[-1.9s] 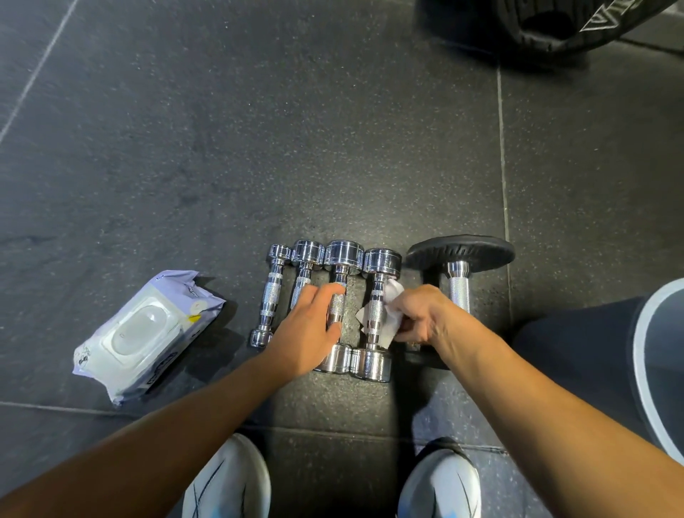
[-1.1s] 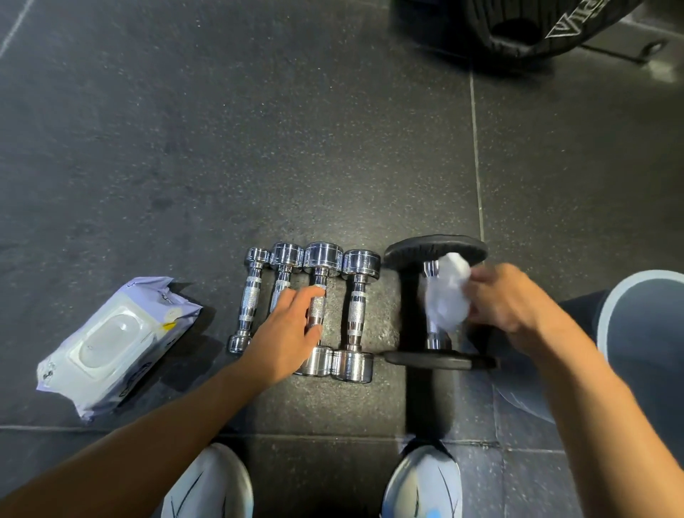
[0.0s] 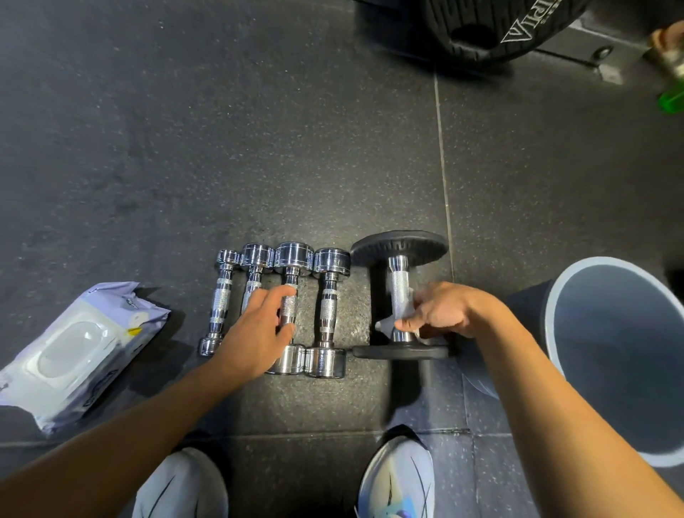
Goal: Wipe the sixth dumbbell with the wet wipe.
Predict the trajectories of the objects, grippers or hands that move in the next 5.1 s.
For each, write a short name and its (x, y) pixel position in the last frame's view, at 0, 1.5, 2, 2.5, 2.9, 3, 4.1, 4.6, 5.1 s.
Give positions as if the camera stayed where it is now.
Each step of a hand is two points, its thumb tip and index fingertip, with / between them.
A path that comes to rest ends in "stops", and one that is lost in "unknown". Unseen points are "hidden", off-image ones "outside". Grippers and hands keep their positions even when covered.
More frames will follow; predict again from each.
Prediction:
white wet wipe: (398, 318) (392, 280) (399, 317) (395, 314) (397, 293) (395, 286) (316, 258) (288, 268) (291, 285)
left hand: (291, 322)/(292, 287) (291, 322)/(293, 287) (291, 323)/(294, 290) (291, 325)/(292, 291) (292, 322)/(293, 287) (291, 323)/(293, 287) (292, 323)/(293, 288) (283, 321)/(279, 287) (270, 311)/(269, 298)
right hand: (392, 328)/(406, 326) (383, 274)/(392, 287) (384, 331)/(389, 333) (390, 324)/(405, 312) (390, 294)/(384, 289) (389, 279)/(383, 279) (333, 271)/(327, 259) (302, 307)/(288, 277) (282, 292)/(301, 284)

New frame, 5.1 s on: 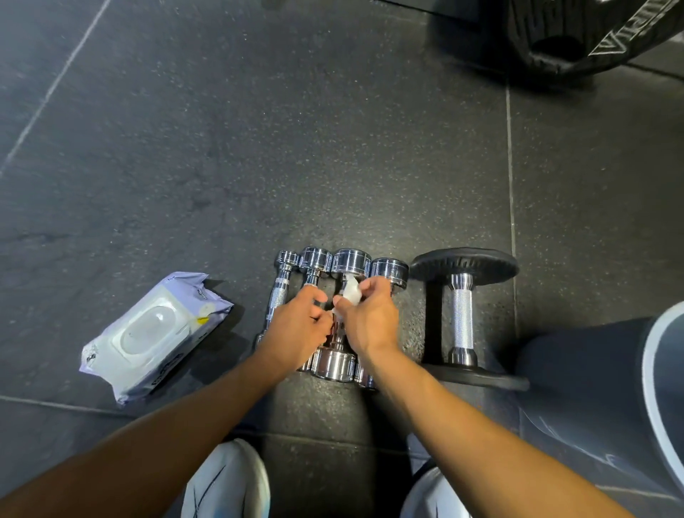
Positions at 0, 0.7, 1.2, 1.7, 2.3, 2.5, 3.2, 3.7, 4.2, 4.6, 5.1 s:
white wet wipe: (349, 292) (339, 319) (330, 320) (323, 339) (326, 329) (327, 325) (335, 309) (330, 326) (306, 278) (300, 305) (307, 312)
left hand: (325, 315)/(326, 303) (325, 326)/(328, 315) (313, 308)/(322, 299) (300, 298)/(304, 297) (302, 310)/(286, 289) (303, 310)/(288, 291) (305, 310)/(289, 289) (307, 310)/(292, 290) (275, 302)/(281, 286) (269, 290)/(280, 285) (275, 289)/(284, 287)
right hand: (340, 299)/(359, 292) (347, 319)/(338, 312) (341, 336)/(329, 332) (334, 346)/(323, 341) (343, 331)/(328, 321) (344, 340)/(335, 335) (362, 333)/(333, 316) (352, 345)/(329, 338) (309, 294)/(307, 294) (309, 325)/(291, 312) (320, 349)/(288, 337)

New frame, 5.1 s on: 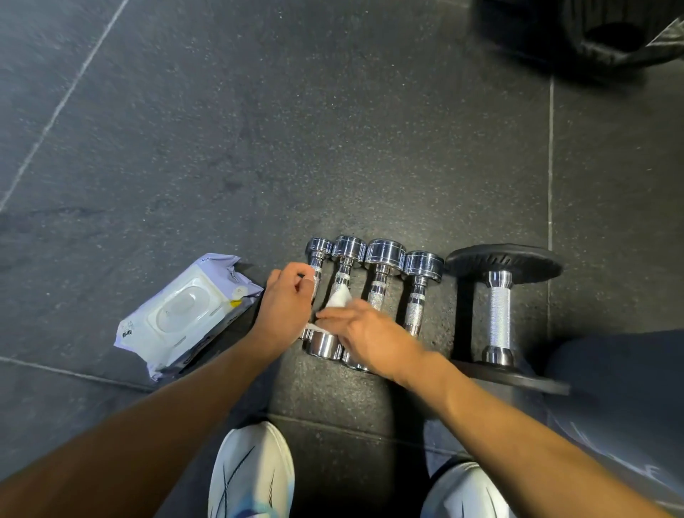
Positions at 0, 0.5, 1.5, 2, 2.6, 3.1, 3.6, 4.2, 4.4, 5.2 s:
white wet wipe: (337, 301) (326, 274) (333, 283) (340, 281) (343, 278) (343, 308) (344, 295) (318, 336) (321, 320) (306, 277)
left hand: (307, 277)/(316, 275) (308, 277)/(313, 272) (302, 287)/(315, 271) (316, 283)/(318, 271) (315, 288)/(318, 271) (310, 299)/(321, 272) (303, 301)/(320, 272) (301, 303)/(319, 273) (296, 287)/(306, 277) (285, 266)/(301, 282)
right hand: (348, 339)/(317, 325) (344, 300)/(324, 287) (353, 306)/(328, 278) (363, 305)/(358, 290) (356, 274)/(353, 277) (349, 319)/(340, 308) (345, 305)/(342, 308) (328, 336)/(319, 326) (333, 319)/(315, 317) (327, 289)/(304, 268)

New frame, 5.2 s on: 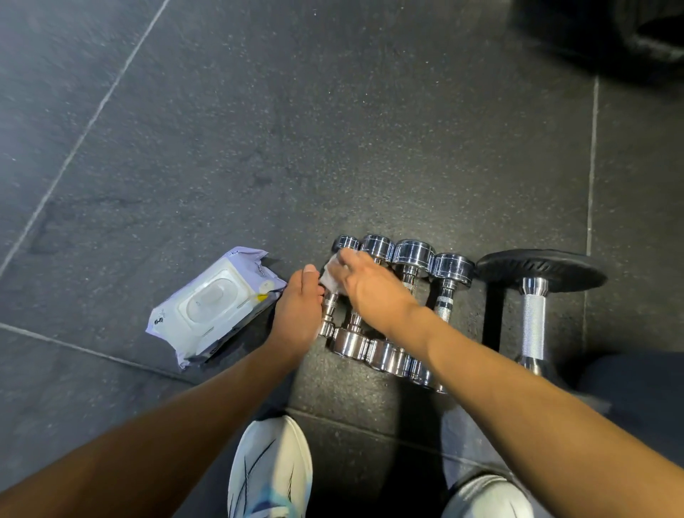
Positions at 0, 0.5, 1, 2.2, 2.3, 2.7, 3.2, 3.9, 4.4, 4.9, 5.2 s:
white wet wipe: (332, 274) (336, 261) (337, 261) (333, 246) (329, 250) (329, 255) (321, 301) (325, 292) (337, 248) (344, 260) (371, 267)
left hand: (314, 262)/(327, 279) (313, 265)/(323, 279) (311, 263)/(322, 278) (307, 249)/(319, 255) (303, 246)/(315, 255) (295, 236)/(316, 250) (296, 243)/(315, 256) (301, 245)/(318, 258) (309, 241)/(325, 260) (321, 252)/(331, 267) (336, 271)/(341, 268)
right hand: (353, 287)/(331, 265) (350, 284)/(327, 265) (346, 298)/(322, 262) (323, 273)/(324, 264) (316, 286)/(316, 274) (319, 283)/(319, 279) (336, 322)/(309, 315) (320, 310)/(320, 308) (330, 275)/(323, 265) (357, 288)/(334, 265) (368, 305)/(368, 279)

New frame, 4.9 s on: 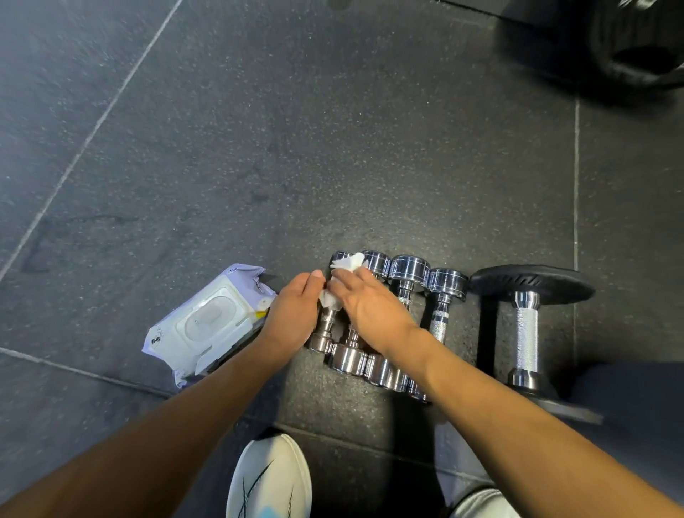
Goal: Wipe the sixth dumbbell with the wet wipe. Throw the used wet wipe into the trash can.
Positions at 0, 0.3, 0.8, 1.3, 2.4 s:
white wet wipe: (341, 276) (368, 283) (426, 280) outside outside
left hand: (320, 269)/(329, 283) (334, 287)/(339, 284) (414, 279)/(430, 273) outside/(674, 89) outside
right hand: (355, 303)/(331, 280) (366, 320)/(365, 294) (438, 270)/(417, 269) outside outside

